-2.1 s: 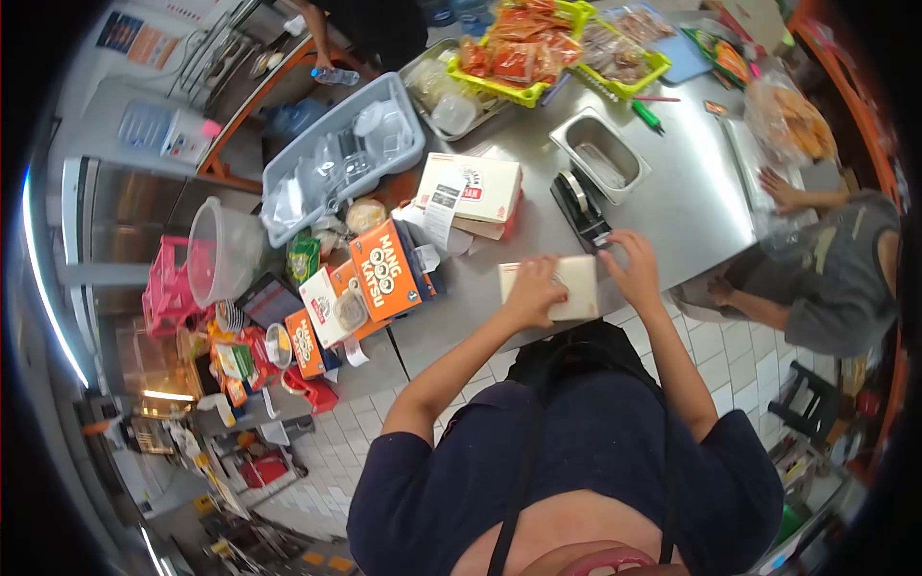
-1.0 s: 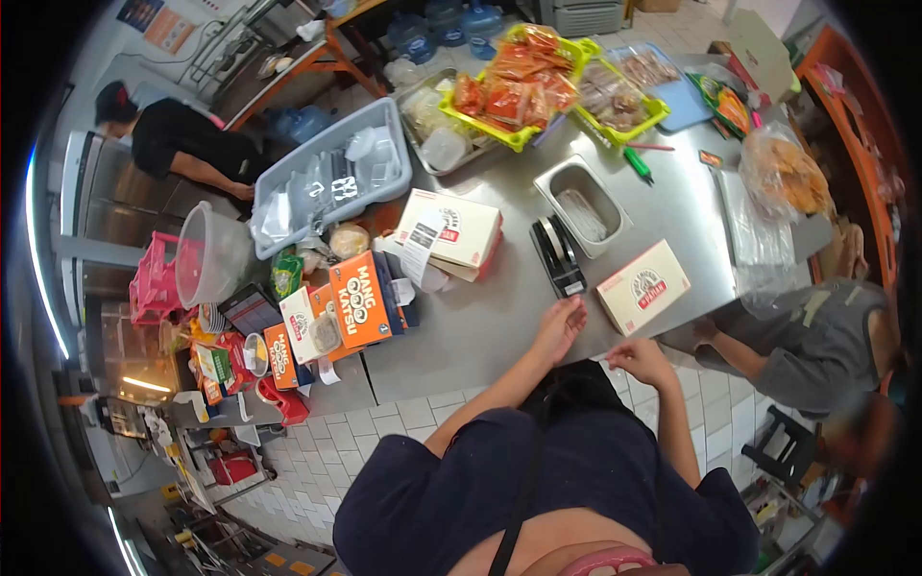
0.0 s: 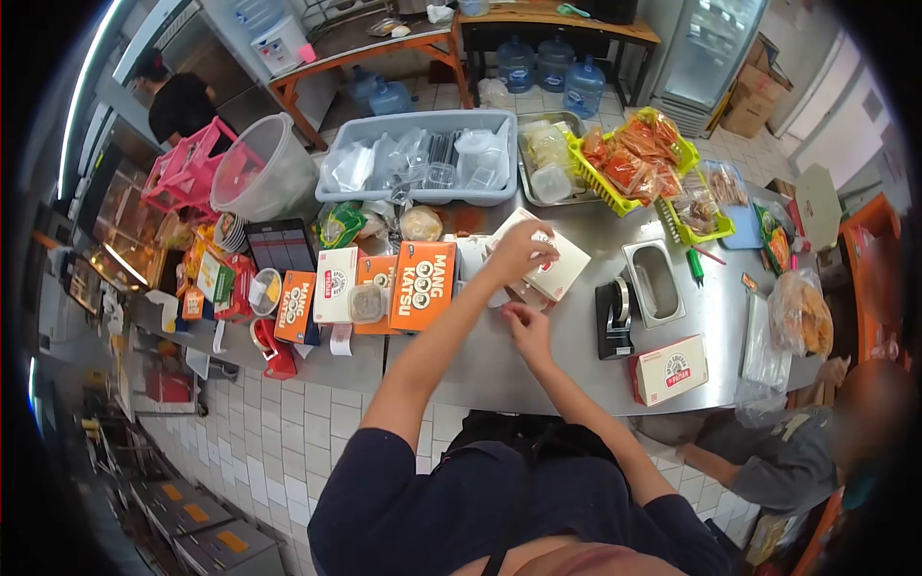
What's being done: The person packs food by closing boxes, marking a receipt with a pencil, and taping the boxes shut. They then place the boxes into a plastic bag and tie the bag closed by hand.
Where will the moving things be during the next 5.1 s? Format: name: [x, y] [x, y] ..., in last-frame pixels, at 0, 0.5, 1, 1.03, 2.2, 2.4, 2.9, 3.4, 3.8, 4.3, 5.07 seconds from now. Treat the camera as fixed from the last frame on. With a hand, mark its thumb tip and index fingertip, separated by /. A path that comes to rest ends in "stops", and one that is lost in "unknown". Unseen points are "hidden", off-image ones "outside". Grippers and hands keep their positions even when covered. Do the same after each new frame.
cream and red food box: [545, 255] [545, 255] [545, 255] [545, 255] [560, 392] [612, 400] [670, 380] stops
cream and red food box: [534, 295] [534, 295] [534, 295] [534, 295] [534, 295] [534, 295] [534, 295] [534, 295] [534, 295] [534, 295] [531, 274]
white printed paper receipt: [498, 274] [503, 278] [449, 387] [449, 387] [449, 387] [449, 387] [449, 387] [486, 348] [475, 323] stops
left hand: [553, 262]/[557, 252] [511, 265]/[496, 232] [487, 284]/[487, 260] [490, 273]/[491, 251] [543, 390]/[557, 382] [613, 413]/[597, 398] [555, 401]/[556, 392] [471, 359]/[472, 334] [612, 371]/[627, 360] [615, 360]/[616, 364] [525, 301]/[528, 288]
right hand: [507, 313]/[505, 309] [522, 314]/[518, 309] [522, 313]/[519, 306] [522, 313]/[519, 306] [592, 399]/[625, 390] [634, 417]/[648, 402] [683, 388]/[675, 401] [619, 340]/[628, 320] [632, 345]/[632, 328] [610, 419]/[608, 415] [533, 325]/[533, 321]

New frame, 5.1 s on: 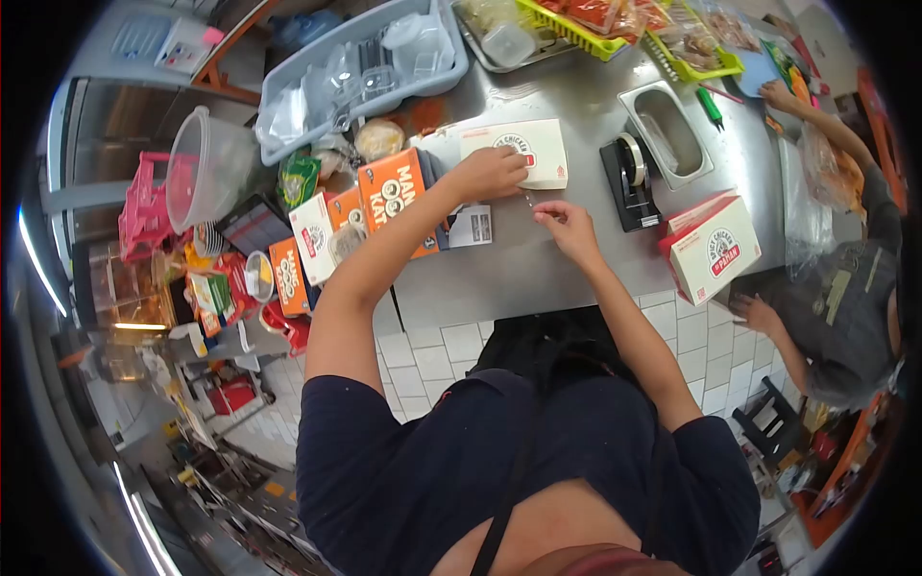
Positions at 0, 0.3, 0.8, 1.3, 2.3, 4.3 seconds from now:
cream and red food box: [514, 154] [522, 155] [523, 153] [525, 155] [601, 231] [751, 237]
left hand: [518, 186]/[517, 171] [527, 188]/[526, 171] [547, 185]/[551, 158] [551, 175]/[556, 163] [587, 220]/[613, 205] [644, 244]/[631, 238]
right hand: [536, 212]/[534, 207] [539, 213]/[537, 207] [536, 214]/[532, 210] [535, 211]/[531, 204] [631, 239]/[671, 228] [798, 213]/[811, 215]

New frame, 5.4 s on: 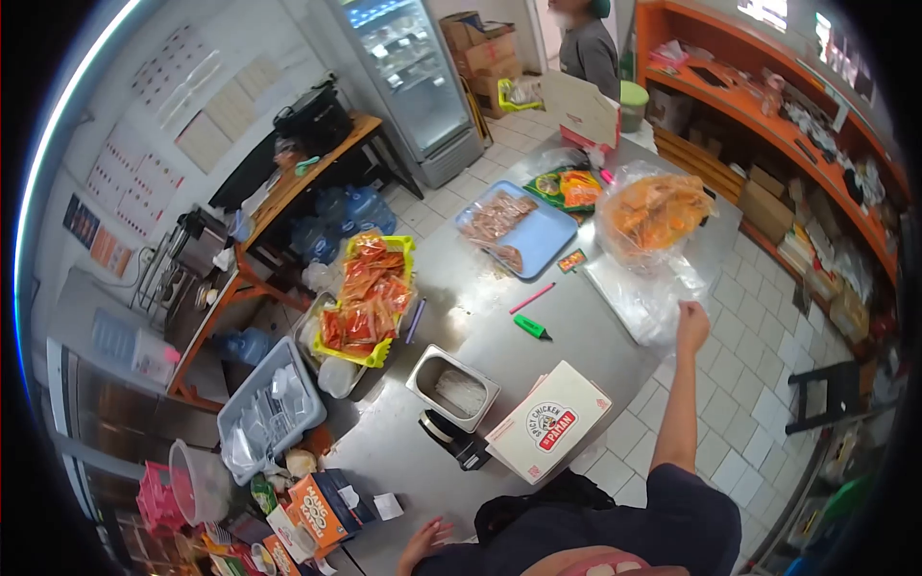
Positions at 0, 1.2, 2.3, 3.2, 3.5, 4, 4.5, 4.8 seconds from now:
white printed paper receipt: [388, 505] [388, 505] [388, 505] [347, 525] [361, 515] [382, 490] [380, 419] [380, 419]
clear plastic bag: [666, 305] [410, 550] [469, 545] [466, 555] [456, 566] [423, 575] outside outside
left hand: [436, 520]/[443, 515] [400, 508]/[410, 502] [454, 551]/[459, 551] [451, 554]/[458, 551] [441, 566]/[435, 573] outside [398, 574]/outside outside
right hand: [684, 300]/[686, 302] outside [463, 527]/[461, 518] [324, 521]/[324, 523] [331, 511]/[330, 513] [337, 491]/[334, 487] [390, 565]/[400, 560] outside

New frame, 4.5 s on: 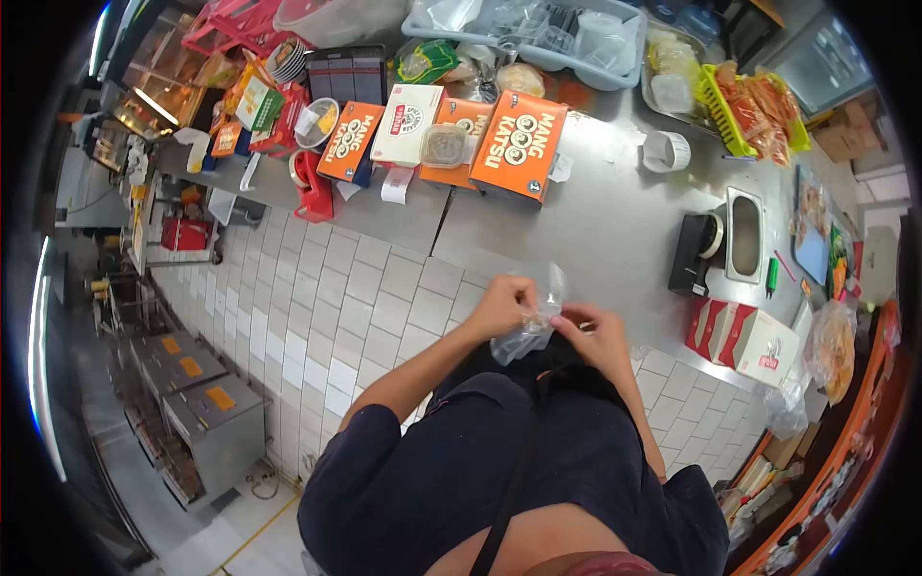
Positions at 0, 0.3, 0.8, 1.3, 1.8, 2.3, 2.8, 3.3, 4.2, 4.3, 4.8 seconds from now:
clear plastic bag: [530, 312] [536, 315] [514, 294] [494, 268] [498, 270] [593, 253] [465, 251] [697, 260] [592, 250] [603, 276] [603, 274]
left hand: [549, 305]/[532, 309] [549, 339]/[522, 331] [504, 305]/[480, 300] [481, 306]/[479, 272] [474, 262]/[486, 234] [545, 291]/[523, 278] [364, 186]/[353, 203] [642, 197]/[629, 142] [560, 244]/[569, 230] [555, 256]/[563, 235] [566, 269]/[564, 233]
right hand: [577, 295]/[570, 293] [535, 341]/[541, 347] [536, 296]/[533, 301] [528, 274]/[507, 258] [536, 247]/[513, 239] [649, 240]/[636, 232] [559, 378]/[581, 364] [781, 280]/[814, 236] [642, 298]/[670, 247] [647, 284]/[676, 267] [633, 293]/[648, 251]

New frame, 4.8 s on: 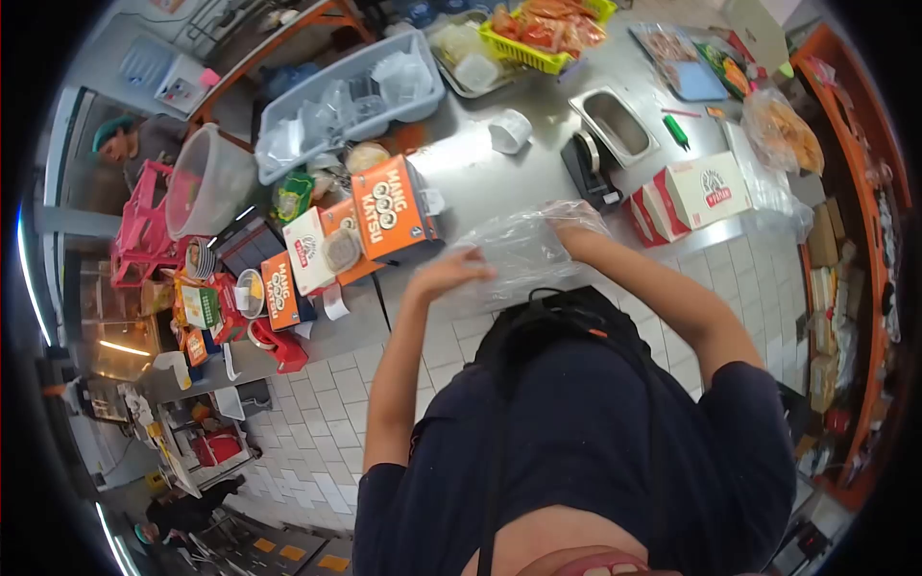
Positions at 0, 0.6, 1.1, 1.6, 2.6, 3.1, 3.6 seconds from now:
cream and red food box: [661, 209] [661, 209] [661, 209] [661, 209] [661, 209] [555, 176] [538, 207]
cream and red food box: [705, 192] [705, 192] [705, 192] [688, 192] [526, 248] [526, 248] hidden
clear plastic bag: [521, 252] [531, 257] [531, 246] [531, 236] [543, 212] [504, 252] [536, 211]
left hand: [485, 272]/[469, 246] [484, 319]/[517, 260] [523, 283]/[517, 220] [493, 258]/[489, 238] [498, 262]/[498, 237] [498, 266]/[471, 241] [495, 264]/[480, 217]
right hand: [560, 246]/[543, 206] [562, 237]/[543, 222] [566, 233]/[539, 220] [707, 202]/[675, 156] [705, 218]/[664, 165] [588, 245]/[553, 203] [575, 231]/[551, 216]

